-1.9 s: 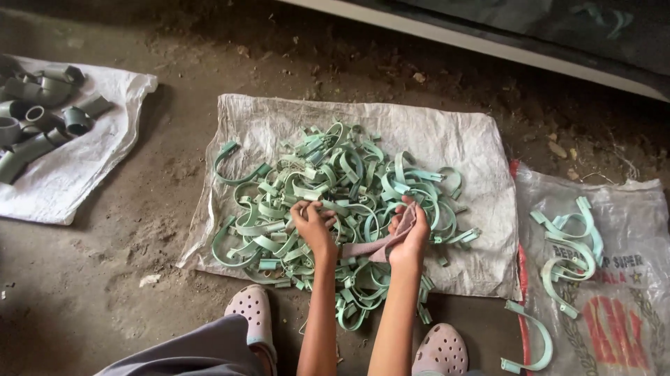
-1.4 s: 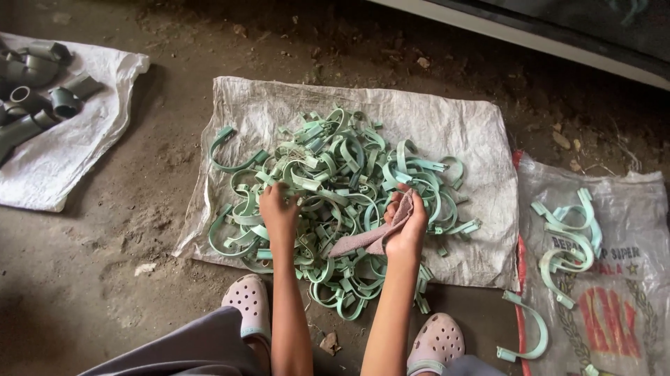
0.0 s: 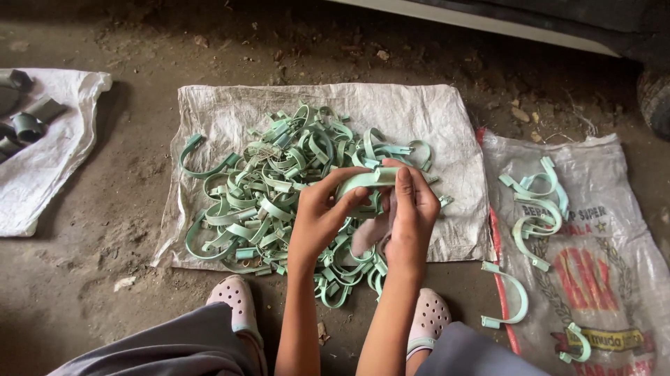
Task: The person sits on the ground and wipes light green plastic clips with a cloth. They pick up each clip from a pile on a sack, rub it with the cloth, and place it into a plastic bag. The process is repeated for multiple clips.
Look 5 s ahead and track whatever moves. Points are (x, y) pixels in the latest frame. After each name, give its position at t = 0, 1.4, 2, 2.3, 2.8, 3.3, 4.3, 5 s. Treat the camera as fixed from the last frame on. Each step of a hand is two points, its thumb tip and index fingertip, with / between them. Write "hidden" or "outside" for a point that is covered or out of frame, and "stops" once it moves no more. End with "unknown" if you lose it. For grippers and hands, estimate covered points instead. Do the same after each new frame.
pink cloth: (373, 228) (375, 191) (375, 204) (378, 224) (386, 206) (375, 212) (364, 217) (366, 212)
light green plastic clip: (364, 180) (350, 170) (362, 171) (361, 174) (360, 179) (352, 183) stops
left hand: (369, 190)/(373, 168) (352, 178)/(347, 160) (363, 182)/(360, 165) (360, 181)/(361, 169) (357, 183)/(365, 177) (353, 186)/(357, 179) (347, 189)/(351, 184) (354, 194)/(355, 176)
right hand: (402, 170)/(387, 163) (378, 166)/(376, 163) (389, 169)/(386, 168) (409, 166)/(407, 162) (400, 173)/(398, 161) (385, 187)/(387, 168) (371, 190)/(374, 175) (380, 191)/(387, 168)

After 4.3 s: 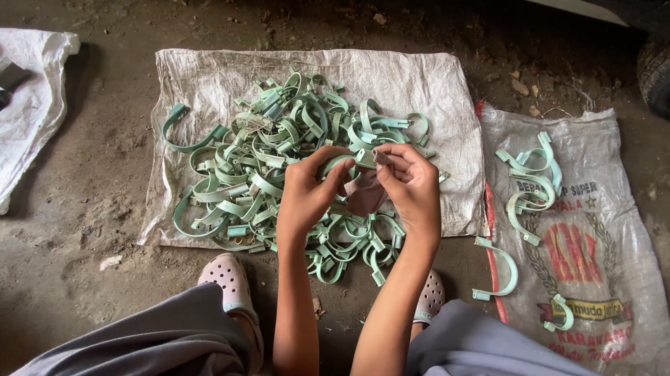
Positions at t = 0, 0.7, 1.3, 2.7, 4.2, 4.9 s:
pink cloth: (366, 192) (369, 187) (381, 170) (399, 194) (375, 200) (378, 208)
light green plastic clip: (348, 161) (354, 159) (330, 130) (374, 167) (357, 148) (355, 155)
left hand: (348, 162)/(352, 156) (357, 167)/(358, 147) (364, 156)/(371, 150) (388, 180)/(375, 127) (362, 158)/(355, 140) (362, 161)/(357, 143)
right hand: (374, 163)/(377, 147) (385, 164)/(391, 139) (388, 144)/(389, 142) (415, 149)/(409, 150) (379, 160)/(365, 149) (374, 163)/(361, 146)

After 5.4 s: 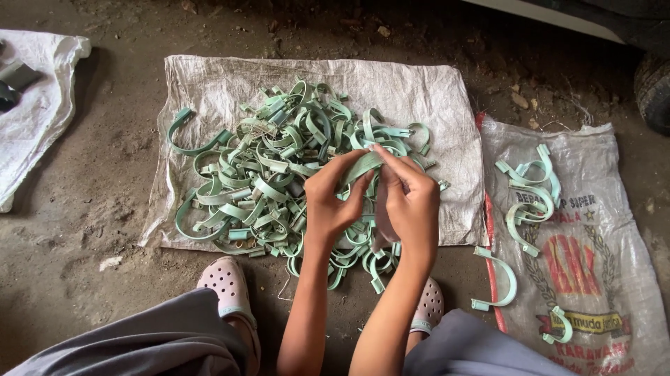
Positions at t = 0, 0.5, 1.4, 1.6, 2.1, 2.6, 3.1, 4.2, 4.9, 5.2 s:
pink cloth: (384, 214) (393, 204) (376, 201) (376, 197) (375, 205) (371, 209) (386, 204) (362, 187) (366, 194) (366, 194)
light green plastic clip: (363, 164) (389, 169) (367, 156) (367, 157) (364, 155) (364, 157) (386, 141) (356, 155) stops
left hand: (372, 169)/(370, 153) (399, 190)/(382, 149) (363, 163)/(360, 151) (362, 163)/(360, 149) (357, 163)/(359, 150) (352, 163)/(356, 152) (331, 155)/(318, 137) (357, 168)/(358, 152) (355, 175)/(358, 155) (359, 176)/(362, 156)
right hand: (385, 165)/(370, 145) (414, 153)/(408, 135) (382, 165)/(372, 157) (389, 159)/(379, 147) (378, 174)/(366, 161) (376, 164)/(367, 149) (401, 164)/(410, 146) (370, 152)/(377, 143) (367, 149)/(366, 142) (370, 154)/(366, 148)

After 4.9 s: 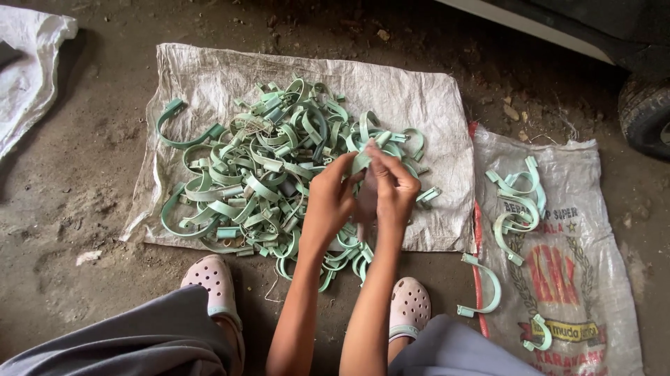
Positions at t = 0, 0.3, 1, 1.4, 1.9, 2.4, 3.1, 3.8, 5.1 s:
pink cloth: (367, 196) (367, 197) (387, 191) (381, 194) (391, 184) (387, 195) (392, 196) (387, 180) (341, 201)
light green plastic clip: (363, 158) (362, 159) (377, 156) (372, 164) (382, 152) (372, 169) (384, 169) (381, 166) (356, 157)
left hand: (357, 176)/(361, 157) (360, 179)/(365, 158) (366, 175)/(369, 159) (367, 183)/(369, 160) (362, 170)/(374, 154) (334, 183)/(372, 167) (347, 186)/(380, 170) (353, 178)/(375, 165) (347, 170)/(348, 152)
right hand: (371, 152)/(371, 144) (374, 157)/(370, 150) (412, 149)/(411, 138) (401, 153)/(397, 151) (428, 161)/(423, 152) (402, 158)/(391, 165) (407, 168)/(396, 171) (409, 166)/(401, 167) (378, 154)/(379, 137)

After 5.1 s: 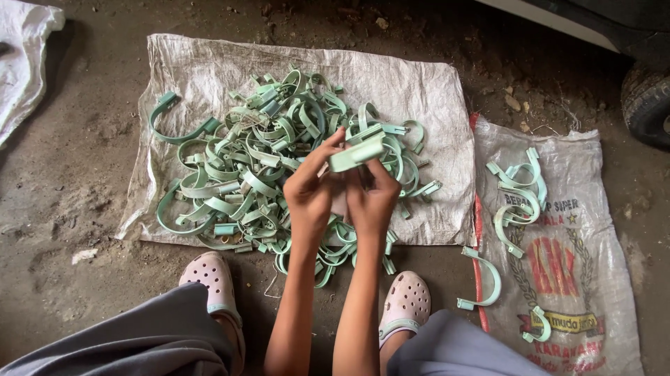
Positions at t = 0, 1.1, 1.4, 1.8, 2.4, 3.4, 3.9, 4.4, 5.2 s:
pink cloth: (339, 198) (339, 204) (346, 187) (375, 191) (388, 207) (404, 203) (374, 198) (350, 205) (346, 196)
light green plastic clip: (354, 154) (345, 149) (357, 154) (349, 146) (356, 167) (365, 156) (372, 152) (357, 155) (349, 150)
left hand: (345, 167)/(345, 148) (339, 166)/(337, 150) (346, 168)/(347, 154) (334, 157)/(331, 135) (340, 153)/(349, 139) (343, 158)/(347, 141) (367, 168)/(362, 146) (349, 165)/(349, 147) (333, 161)/(328, 143)
right hand: (377, 149)/(378, 132) (371, 147)/(380, 136) (370, 152)/(377, 145) (401, 151)/(403, 148) (422, 153)/(422, 144) (465, 168)/(468, 161) (400, 158)/(401, 153) (359, 165)/(359, 169) (352, 162)/(347, 165)

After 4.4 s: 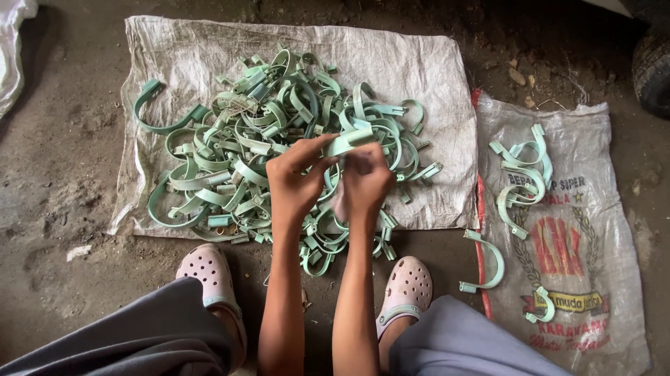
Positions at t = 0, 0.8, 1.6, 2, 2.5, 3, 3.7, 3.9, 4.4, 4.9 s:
pink cloth: (343, 194) (337, 187) (342, 199) (384, 195) (403, 181) (406, 212) (398, 177) (405, 170) (409, 166) (401, 160)
light green plastic clip: (345, 143) (338, 137) (349, 140) (358, 149) (355, 160) (333, 151) (359, 177) (359, 180) (363, 180) (361, 175)
left hand: (338, 154)/(336, 135) (321, 150)/(315, 131) (331, 148)/(334, 133) (349, 156)/(352, 147) (350, 166)/(354, 166) (320, 138)/(329, 126) (350, 155)/(373, 149) (353, 157)/(377, 150) (365, 160)/(381, 155) (357, 154)/(372, 155)
right hand: (351, 152)/(350, 156) (342, 150)/(337, 154) (365, 150)/(363, 146) (420, 136)/(419, 129) (439, 139)/(450, 123) (484, 166)/(495, 163) (376, 142)/(389, 145) (384, 140)/(398, 144) (393, 138)/(399, 140) (383, 141)/(388, 137)

